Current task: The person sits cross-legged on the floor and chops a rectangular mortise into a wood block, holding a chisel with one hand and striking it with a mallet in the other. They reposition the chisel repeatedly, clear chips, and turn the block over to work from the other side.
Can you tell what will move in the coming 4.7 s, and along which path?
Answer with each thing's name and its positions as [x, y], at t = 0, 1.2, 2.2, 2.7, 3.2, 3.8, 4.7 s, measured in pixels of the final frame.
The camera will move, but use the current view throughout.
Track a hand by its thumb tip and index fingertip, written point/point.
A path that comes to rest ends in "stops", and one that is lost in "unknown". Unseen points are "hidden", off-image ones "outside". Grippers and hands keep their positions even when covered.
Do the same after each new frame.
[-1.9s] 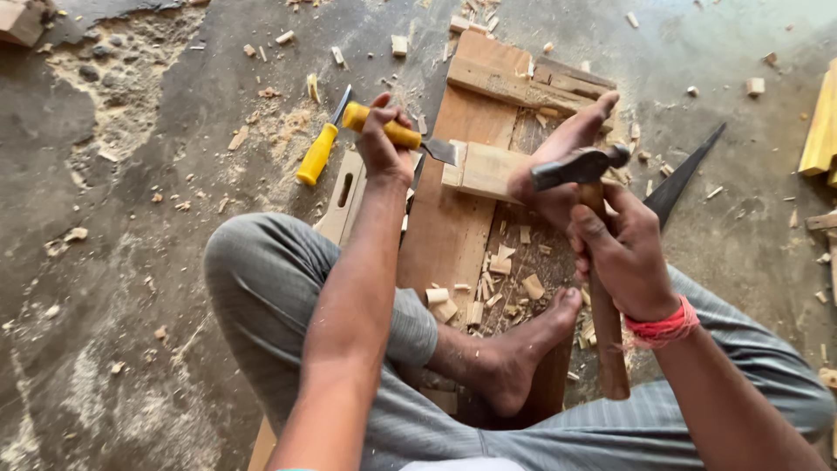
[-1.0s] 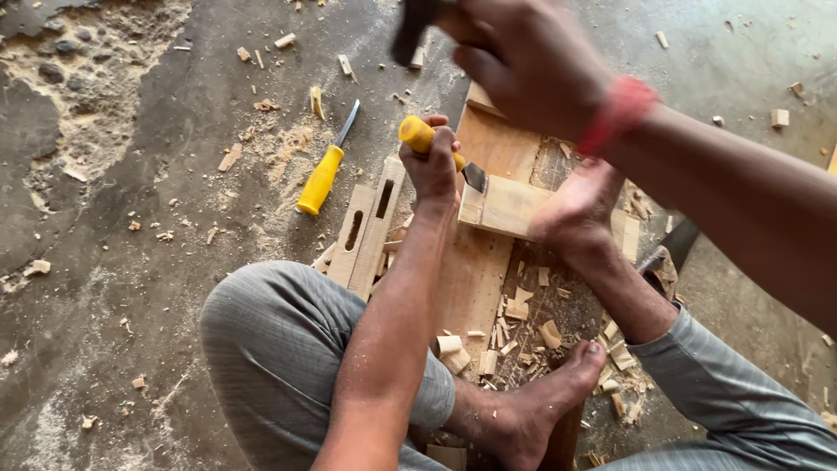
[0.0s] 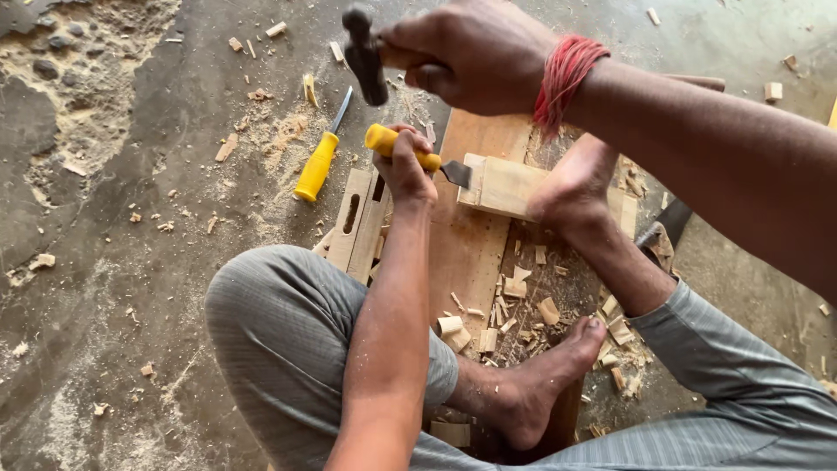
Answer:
wide chisel with yellow handle: [418, 154] [435, 171] [434, 174] [439, 173] [446, 178] [436, 144] [547, 147]
ball-peen hammer with wooden handle: [477, 63] [448, 85] [460, 103] [435, 88] [481, 118] [631, 238] [680, 219]
left hand: [414, 127]/[407, 126] [430, 151]/[420, 143] [432, 153]/[424, 148] [433, 151]/[432, 149] [444, 159]/[444, 153] [444, 129]/[435, 119] [579, 156]/[571, 156]
right hand: [410, 74]/[404, 59] [390, 95]/[383, 79] [389, 110]/[373, 100] [370, 105]/[349, 82] [402, 114]/[387, 103] [611, 206]/[600, 162] [737, 213]/[751, 157]

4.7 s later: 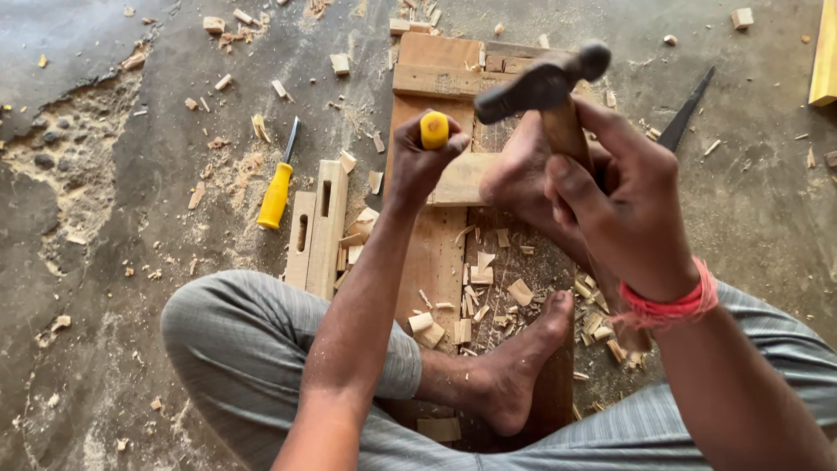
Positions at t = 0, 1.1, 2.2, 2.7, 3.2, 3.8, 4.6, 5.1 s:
wide chisel with yellow handle: [433, 135] [374, 196] [330, 186] [319, 179] [322, 181] [333, 146] [368, 144] [410, 141]
ball-peen hammer with wooden handle: [582, 177] [507, 372] stops
pale wood block with tenon ends: [479, 179] [479, 179] [474, 154] [472, 234] [476, 185] [488, 206] [477, 204] [477, 204]
left hand: [466, 137]/[459, 138] [401, 212]/[433, 163] [363, 197]/[368, 176] [350, 185]/[356, 165] [359, 189]/[359, 166] [364, 154]/[346, 144] [402, 154]/[399, 145] [437, 154]/[440, 145]
right hand: [554, 162]/[557, 105] [463, 348]/[464, 324] [464, 184]/[476, 127] [470, 268]/[470, 206] [475, 222]/[480, 175] [472, 247]/[461, 207] [444, 279]/[454, 241] [449, 302]/[464, 299]

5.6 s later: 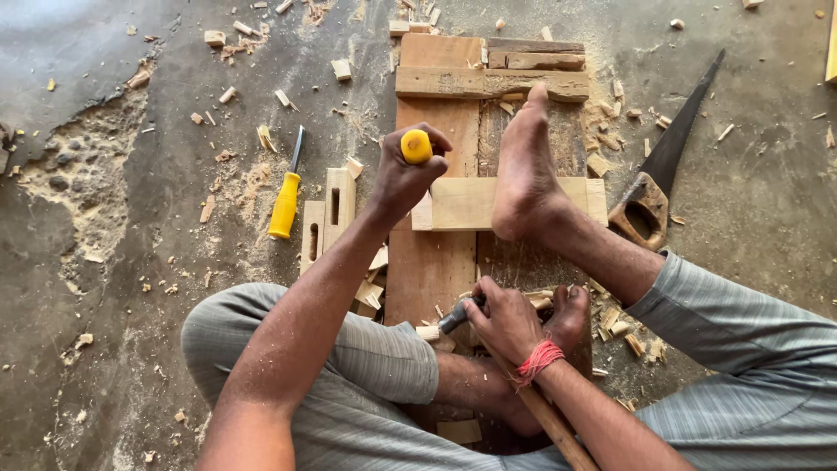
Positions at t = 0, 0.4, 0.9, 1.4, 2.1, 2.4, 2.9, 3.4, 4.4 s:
wide chisel with yellow handle: [417, 150] [419, 147] [422, 146] [426, 145] [425, 141] [426, 154] [430, 161] [428, 159] [434, 173]
ball-peen hammer with wooden handle: [522, 377] [521, 375] [542, 371] [576, 129] [562, 164] [563, 168] [663, 110] [549, 156] [658, 114]
left hand: [443, 160]/[447, 152] [445, 157]/[448, 150] [448, 158]/[450, 151] [454, 159]/[452, 152] [453, 154]/[444, 152] [453, 166]/[449, 162] [454, 173]/[453, 171] [456, 172]/[454, 171] [458, 186]/[456, 185]
right hand: [467, 304]/[480, 297] [469, 305]/[482, 289] [483, 319]/[495, 311] [533, 129]/[535, 87] [516, 160]/[511, 104] [517, 172]/[510, 110] [597, 93]/[611, 20] [510, 159]/[491, 97] [548, 121]/[539, 101]

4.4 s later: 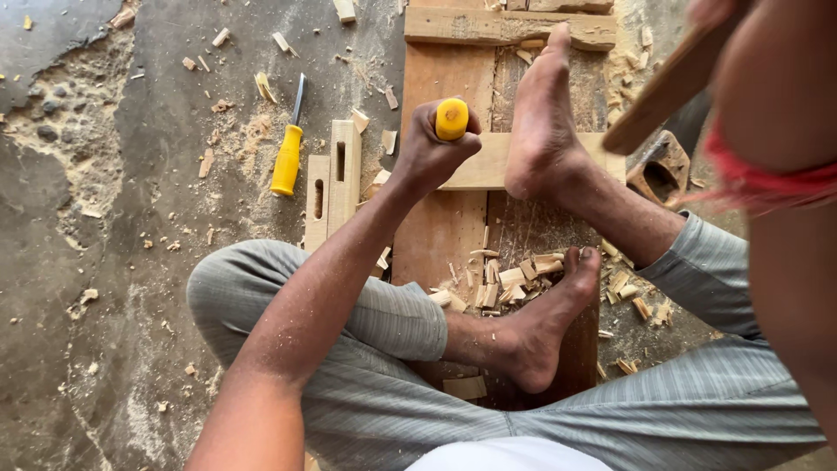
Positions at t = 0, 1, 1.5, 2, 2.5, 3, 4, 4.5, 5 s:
wide chisel with yellow handle: [450, 123] [441, 129] [445, 144] [442, 153] [427, 100] stops
ball-peen hammer with wooden handle: [693, 63] [596, 151] [597, 156] [543, 176] [608, 253] [591, 250] [631, 3] [531, 28] [518, 73]
left hand: [475, 139]/[473, 137] [472, 142]/[470, 140] [472, 158]/[471, 156] [469, 161]/[465, 158] [453, 113]/[456, 104] [455, 117]/[458, 109] [464, 109]/[459, 107] [466, 112]/[461, 107] [465, 105]/[460, 100]
right hand: [581, 64]/[568, 44] [556, 152]/[557, 91] [559, 149]/[561, 95] [529, 166]/[537, 124] [577, 238]/[592, 230] [559, 243]/[567, 223] [562, 4]/outside [572, 19]/outside [498, 68]/outside

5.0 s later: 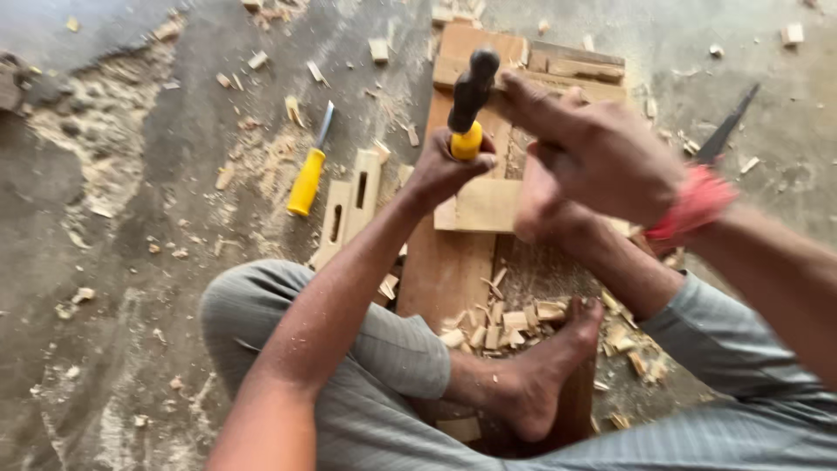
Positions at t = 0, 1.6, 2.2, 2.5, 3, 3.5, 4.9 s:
wide chisel with yellow handle: [464, 145] [469, 151] [466, 147] [452, 135] [465, 146] [467, 166] [467, 168]
ball-peen hammer with wooden handle: [556, 136] [559, 162] [567, 167] [633, 202] [640, 214] [564, 183] [565, 192]
left hand: [496, 155]/[492, 150] [506, 166]/[500, 157] [502, 161]/[496, 156] [490, 149]/[487, 145] [497, 166]/[496, 159] [492, 185]/[492, 179] [490, 189]/[491, 180]
right hand: [539, 130]/[596, 36] [533, 152]/[531, 78] [560, 181]/[552, 107] [610, 217]/[627, 134] [607, 228]/[630, 146] [575, 173]/[569, 129] [551, 199]/[548, 135]

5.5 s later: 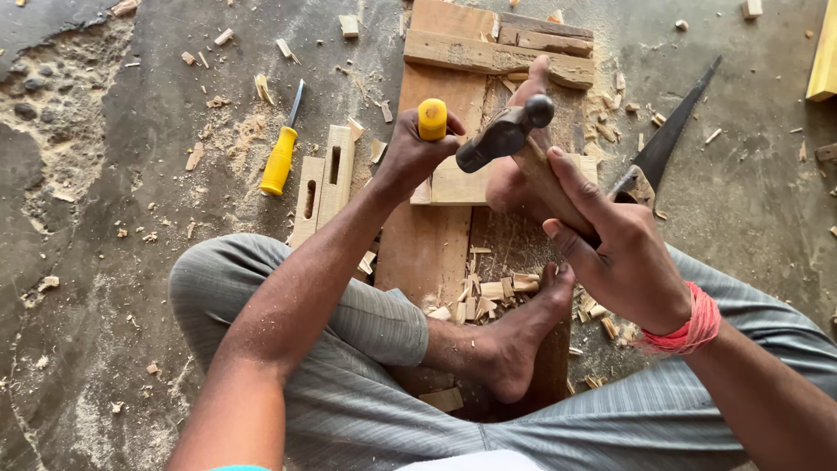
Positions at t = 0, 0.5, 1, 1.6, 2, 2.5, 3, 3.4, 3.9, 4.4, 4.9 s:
wide chisel with yellow handle: [432, 124] [437, 144] [434, 141] [438, 147] [437, 158] [436, 157] [438, 164] [439, 171] [438, 179] [412, 139] [431, 144]
ball-peen hammer with wooden handle: [565, 209] [577, 223] [584, 178] [585, 175] [532, 176] [615, 162] [654, 175] [696, 139] [518, 207] [557, 188] [488, 168]
left hand: [457, 143]/[459, 136] [469, 162]/[466, 157] [461, 162]/[462, 158] [463, 167]/[462, 162] [461, 176]/[460, 171] [459, 175]/[458, 170] [466, 182]/[460, 180] [473, 188]/[461, 186] [471, 191]/[461, 184] [440, 152]/[440, 141] [457, 156]/[456, 146]
right hand: [549, 230]/[556, 150] [560, 244]/[570, 163] [559, 207]/[579, 113] [564, 197]/[582, 105] [527, 189]/[526, 149] [498, 189]/[489, 120] [594, 175]/[658, 92] [641, 154]/[655, 122] [529, 228]/[541, 216] [552, 223]/[570, 215] [489, 176]/[512, 170]

